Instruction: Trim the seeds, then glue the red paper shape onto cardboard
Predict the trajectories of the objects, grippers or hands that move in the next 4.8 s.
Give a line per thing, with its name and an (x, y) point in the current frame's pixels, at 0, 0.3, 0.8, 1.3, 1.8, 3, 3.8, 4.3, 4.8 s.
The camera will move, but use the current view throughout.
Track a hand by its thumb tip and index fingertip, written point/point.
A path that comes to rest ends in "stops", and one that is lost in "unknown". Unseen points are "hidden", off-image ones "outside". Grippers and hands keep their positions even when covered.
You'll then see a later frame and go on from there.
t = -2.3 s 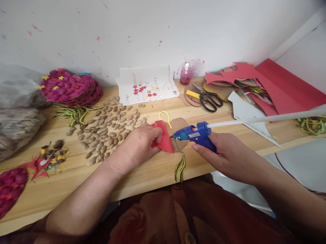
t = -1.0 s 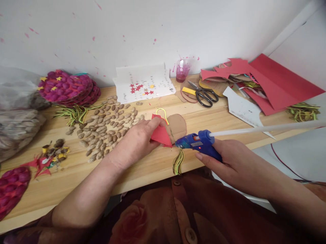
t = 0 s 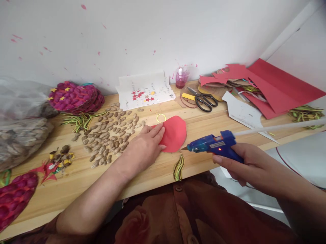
blue hot glue gun: (216, 144) (228, 134) (196, 116) (191, 117) (189, 118) (188, 118) (190, 118) (210, 114) (214, 109)
left hand: (163, 143)/(166, 130) (164, 142)/(166, 131) (165, 144)/(166, 132) (167, 147)/(169, 132) (166, 165)/(172, 149) (170, 144)/(168, 125) (173, 147)/(171, 151) (165, 142)/(171, 133) (162, 141)/(172, 122)
right hand: (214, 159)/(231, 170) (227, 140)/(220, 151) (194, 118)/(185, 126) (186, 119)/(179, 121) (186, 118)/(177, 124) (184, 119)/(177, 122) (186, 119)/(179, 122) (205, 115)/(197, 120) (211, 109)/(200, 117)

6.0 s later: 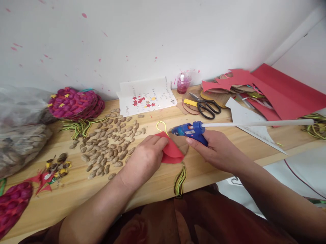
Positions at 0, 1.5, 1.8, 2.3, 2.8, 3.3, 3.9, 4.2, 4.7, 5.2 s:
blue hot glue gun: (193, 131) (201, 141) (204, 147) (212, 155) (215, 158) (236, 142) (203, 124) (203, 123) (206, 122) (214, 124)
left hand: (160, 146)/(166, 148) (161, 146)/(166, 147) (159, 147)/(167, 146) (165, 147)/(169, 140) (168, 150)/(173, 134) (168, 149)/(173, 137) (178, 158)/(176, 137) (181, 171)/(183, 149) (183, 180)/(187, 154) (178, 171)/(188, 150)
right hand: (188, 139)/(201, 147) (196, 149)/(211, 158) (200, 155)/(216, 164) (207, 165)/(224, 176) (212, 169)/(227, 177) (233, 145)/(224, 158) (197, 125)/(188, 124) (198, 125)/(189, 127) (202, 124)/(195, 128) (212, 124)/(202, 128)

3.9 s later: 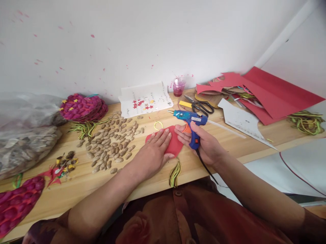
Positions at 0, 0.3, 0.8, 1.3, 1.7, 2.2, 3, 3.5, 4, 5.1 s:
blue hot glue gun: (194, 122) (195, 122) (197, 120) (204, 122) (204, 123) (205, 121) (203, 122) (208, 118) (209, 120) (202, 120)
left hand: (173, 155)/(172, 136) (176, 166)/(178, 146) (178, 173)/(182, 150) (172, 165)/(181, 146) (169, 158)/(176, 145) (175, 156)/(175, 135) (179, 167)/(186, 153) (172, 151)/(177, 147) (173, 150)/(174, 144) (165, 141)/(169, 141)
right hand: (189, 123)/(181, 123) (190, 123)/(182, 125) (194, 122)/(187, 125) (202, 122)/(193, 126) (201, 124)/(192, 128) (201, 121)/(194, 126) (199, 123)/(193, 127) (206, 119)/(197, 124) (205, 122)/(196, 126) (194, 124)/(191, 131)

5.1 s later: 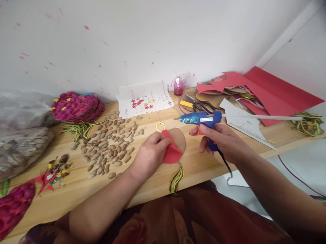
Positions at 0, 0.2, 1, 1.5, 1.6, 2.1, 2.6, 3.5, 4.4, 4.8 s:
blue hot glue gun: (206, 122) (200, 126) (190, 126) (192, 127) (193, 127) (197, 132) (204, 140) (212, 149) (218, 133) (216, 132)
left hand: (166, 143)/(170, 143) (167, 144)/(171, 144) (168, 145)/(171, 142) (168, 145)/(171, 143) (168, 145)/(171, 143) (168, 145)/(171, 143) (168, 146)/(172, 141) (170, 147)/(175, 129) (182, 159)/(183, 142) (186, 177)/(188, 147)
right hand: (198, 126)/(194, 133) (195, 132)/(202, 142) (186, 132)/(197, 140) (188, 133)/(200, 141) (189, 134)/(202, 142) (193, 138)/(201, 145) (201, 147)/(214, 155) (209, 156)/(223, 165) (217, 133)/(208, 142) (214, 131)/(206, 139)

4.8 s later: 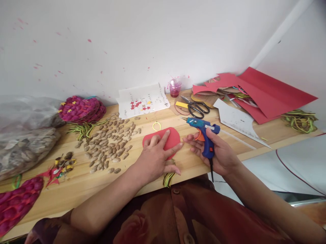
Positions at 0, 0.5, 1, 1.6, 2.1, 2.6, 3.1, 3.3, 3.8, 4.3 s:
blue hot glue gun: (206, 129) (201, 124) (198, 121) (195, 119) (190, 123) (187, 123) (188, 123) (188, 123) (192, 124) (196, 126)
left hand: (180, 172)/(182, 144) (176, 160)/(174, 137) (171, 152)/(170, 133) (165, 144)/(173, 132) (165, 144)/(170, 135) stops
right hand: (205, 128)/(197, 136) (200, 125)/(190, 130) (197, 120)/(189, 128) (193, 119)/(184, 126) (185, 127)/(195, 138) (183, 128)/(194, 136) (184, 128)/(195, 135) (184, 128)/(195, 135) (187, 129)/(196, 137) (191, 132)/(201, 140)

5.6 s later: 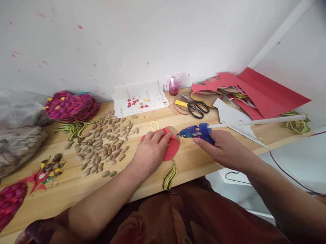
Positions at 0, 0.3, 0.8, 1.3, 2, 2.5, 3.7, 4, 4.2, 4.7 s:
blue hot glue gun: (199, 132) (201, 135) (201, 140) (202, 140) (193, 129) (213, 121) stops
left hand: (165, 144)/(169, 135) (166, 143)/(169, 135) (166, 143)/(169, 135) (166, 144)/(168, 135) (165, 143)/(168, 135) (160, 146)/(172, 133) (172, 150)/(171, 134) (177, 148)/(175, 131) (178, 149)/(178, 133) (169, 148)/(170, 135)
right hand: (195, 138)/(207, 147) (197, 142)/(211, 150) (198, 146)/(212, 155) (200, 146)/(215, 155) (189, 135)/(201, 143) (210, 119)/(204, 130) stops

